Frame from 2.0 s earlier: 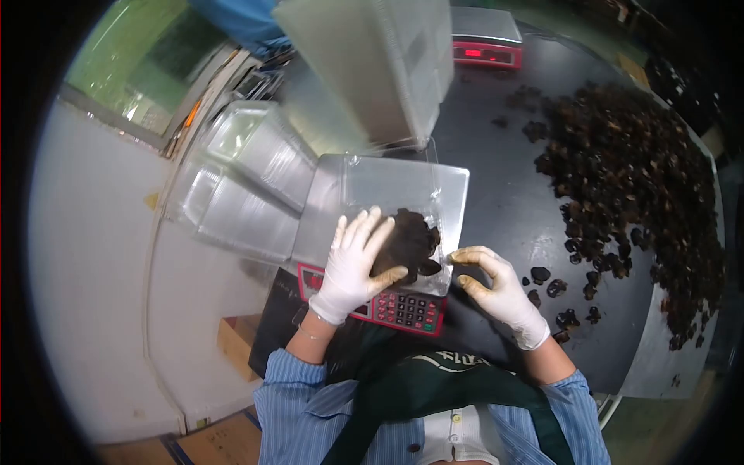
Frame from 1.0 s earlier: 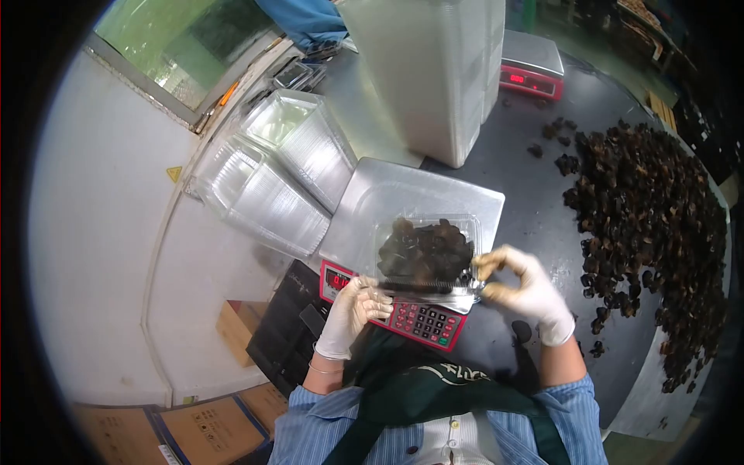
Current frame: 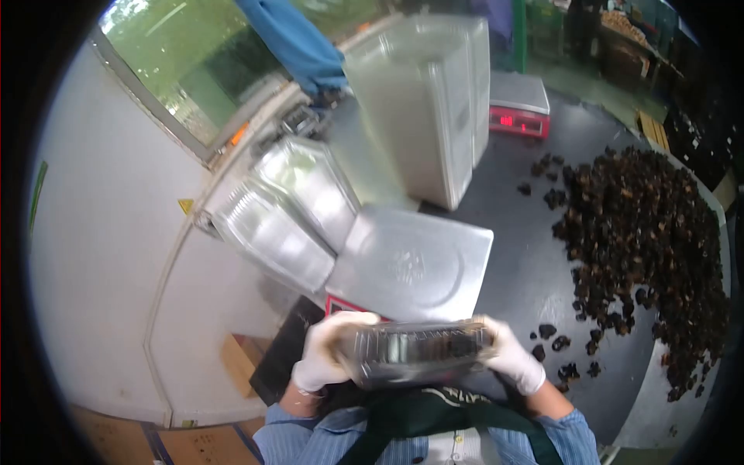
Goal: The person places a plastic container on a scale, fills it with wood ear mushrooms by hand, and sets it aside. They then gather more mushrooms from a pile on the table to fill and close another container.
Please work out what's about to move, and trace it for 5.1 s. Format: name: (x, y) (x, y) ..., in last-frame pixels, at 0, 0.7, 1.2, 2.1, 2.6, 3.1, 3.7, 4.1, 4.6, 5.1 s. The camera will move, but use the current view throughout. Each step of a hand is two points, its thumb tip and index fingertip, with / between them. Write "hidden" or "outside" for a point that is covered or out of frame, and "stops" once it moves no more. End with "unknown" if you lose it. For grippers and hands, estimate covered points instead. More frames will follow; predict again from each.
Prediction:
small handful of wood ear mushrooms: hidden hidden hidden (521, 364) (553, 333) (565, 356) (590, 309) (558, 320) (419, 281) (409, 293)
handful of wood ear mushrooms: hidden hidden hidden (568, 350) (589, 360) (587, 341) (595, 322) (619, 350) (598, 358) (516, 290)
left hand: (374, 367)/(366, 318) (227, 205)/(225, 203) (210, 196)/(200, 188) (514, 372)/(530, 357) (556, 331)/(563, 321) (571, 355)/(581, 349) (586, 323)/(598, 315) (566, 314)/(562, 310) (423, 280)/(426, 272) (393, 289)/(388, 277)
right hand: (465, 349)/(460, 331) (496, 329)/(492, 324) (490, 365)/(487, 357) (567, 367)/(575, 356) (591, 368)/(596, 363) (578, 352)/(590, 335) (590, 330)/(603, 312) (632, 343)/(628, 339) (617, 349)/(608, 346) (534, 267)/(519, 271)

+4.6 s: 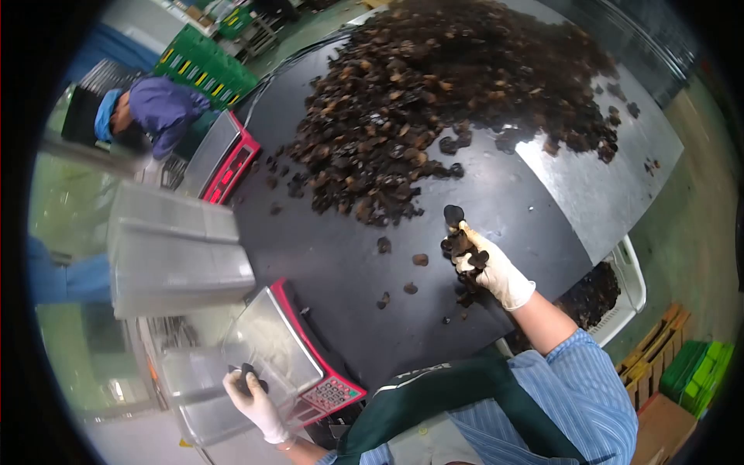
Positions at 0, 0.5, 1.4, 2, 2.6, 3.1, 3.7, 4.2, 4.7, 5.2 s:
small handful of wood ear mushrooms: (248, 379) (267, 381) hidden hidden hidden hidden hidden hidden hidden hidden
handful of wood ear mushrooms: (462, 246) (291, 321) (269, 387) stops
handful of wood ear mushrooms: hidden hidden hidden hidden (373, 311) (342, 293) (330, 296) (348, 274) (368, 241) (363, 296)
left hand: (250, 376)/(244, 372) (258, 389)/(248, 386) (251, 391)/(241, 389) (398, 253)/(400, 237) (356, 295)/(366, 293) (351, 281)/(346, 274) (332, 277)/(335, 279) (353, 261)/(360, 266) (371, 237)/(369, 227) (353, 289)/(349, 284)
right hand: (464, 224)/(453, 231) (270, 304)/(273, 313) (411, 289)/(408, 277) (471, 302)/(465, 295) (419, 204)/(416, 189) (425, 282)/(407, 265) (457, 237)/(446, 230) (412, 231)/(406, 220) (401, 234)/(406, 228) (380, 210)/(379, 205)

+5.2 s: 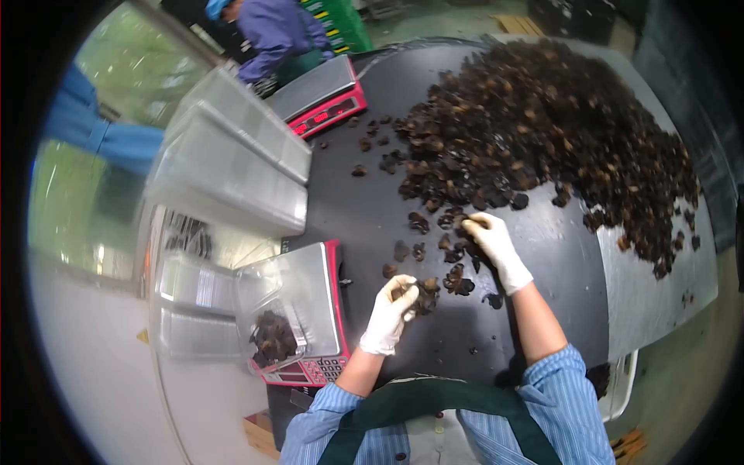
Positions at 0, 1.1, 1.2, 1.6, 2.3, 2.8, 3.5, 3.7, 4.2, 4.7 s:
handful of wood ear mushrooms: (416, 296) (271, 333) (271, 333) (271, 333) hidden hidden hidden hidden hidden hidden
left hand: (416, 288)/(413, 281) (250, 335)/(240, 318) (244, 336)/(231, 319) (387, 339)/(381, 315) (337, 352)/(335, 340) (265, 326)/(255, 311) (237, 361)/(231, 349) (272, 357)/(270, 353) (266, 344)/(248, 324) (305, 344)/(295, 330)
right hand: (466, 225)/(466, 221) (290, 299)/(276, 279) (348, 244)/(345, 222) (399, 285)/(391, 272) (432, 298)/(428, 285) (275, 330)/(261, 312) (297, 254)/(291, 235) (276, 264)/(269, 246) (421, 237)/(423, 217) (455, 221)/(455, 206)

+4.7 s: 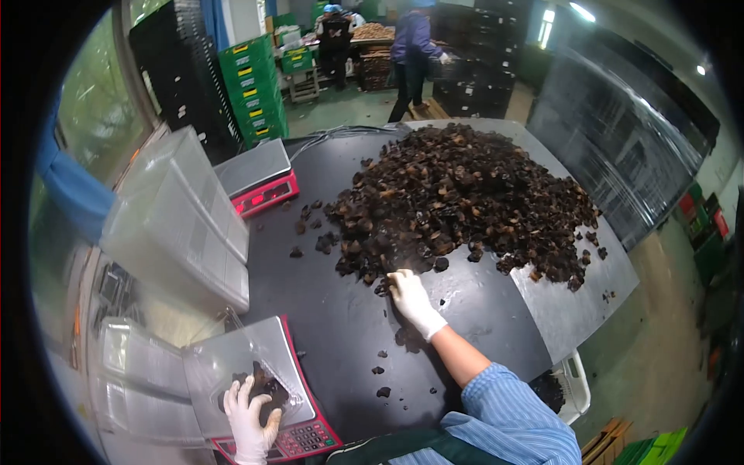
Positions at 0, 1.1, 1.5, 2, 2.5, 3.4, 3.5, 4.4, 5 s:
left hand: (278, 415)/(266, 403) (275, 410)/(271, 403) (274, 413)/(270, 403) (281, 412)/(271, 405) (316, 392)/(324, 384) (205, 424)/(183, 405) (194, 433)/(180, 419) (239, 412)/(211, 387) (224, 437)/(233, 435)
right hand: (391, 287)/(390, 275) (386, 297)/(378, 299) (391, 302)/(378, 303) (386, 303)/(365, 305) (324, 412)/(313, 392) (340, 383)/(335, 376) (333, 383)/(328, 376) (288, 354)/(281, 345) (278, 397)/(262, 376)

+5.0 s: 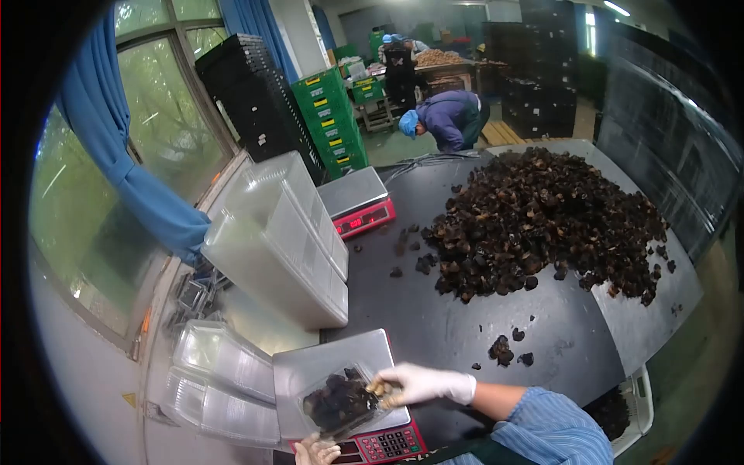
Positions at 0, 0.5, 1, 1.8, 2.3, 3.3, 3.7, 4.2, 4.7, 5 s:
clear plastic clamshell container: (341, 402) (351, 405) (406, 419) hidden hidden hidden hidden hidden hidden hidden
clear plastic clamshell container: hidden hidden hidden hidden (222, 372) hidden hidden hidden (382, 330) (382, 330)
left hand: (304, 439)/(315, 438) (347, 444)/(332, 434) (364, 446)/(352, 414) (159, 386)/(158, 383) (231, 420)/(216, 414) (493, 404)/(470, 368) (558, 392)/(556, 370) (513, 329)/(500, 308) (535, 350)/(532, 326) (588, 420)/(603, 404)
right hand: (380, 401)/(365, 381) (404, 400)/(399, 389) (421, 397)/(423, 389) (422, 399)/(414, 394) (483, 368)/(481, 364) (518, 331)/(515, 319) (548, 372)/(549, 369) (631, 406)/(630, 403) (633, 411)/(633, 407) (623, 394)/(623, 390)

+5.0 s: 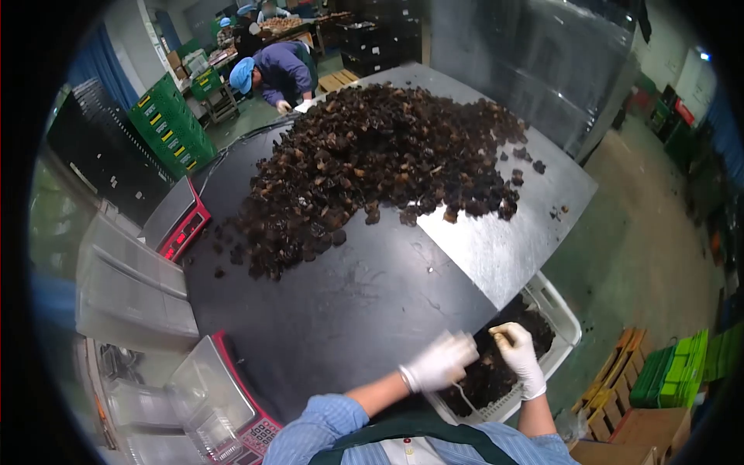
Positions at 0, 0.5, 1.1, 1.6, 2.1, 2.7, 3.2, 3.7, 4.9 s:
large pile of wood ear mushrooms: (366, 157) (366, 157) (364, 172) (369, 172) (360, 186) (361, 184) (350, 176) (337, 191) (357, 164)
left hand: (459, 373)/(473, 351) (391, 271)/(389, 247) (399, 270)/(397, 243) (398, 273)/(391, 257) (398, 267)/(397, 243) (400, 272)/(392, 264) (401, 278)/(401, 249) (398, 269)/(386, 241) (410, 211)/(384, 189)
right hand: (496, 336)/(494, 332) (517, 210)/(516, 206) (410, 131)/(400, 134) (292, 236)/(277, 211) (426, 178)/(433, 155) (290, 199)/(292, 174) (294, 250)/(279, 234) (368, 204)/(383, 162) (522, 179)/(531, 172)

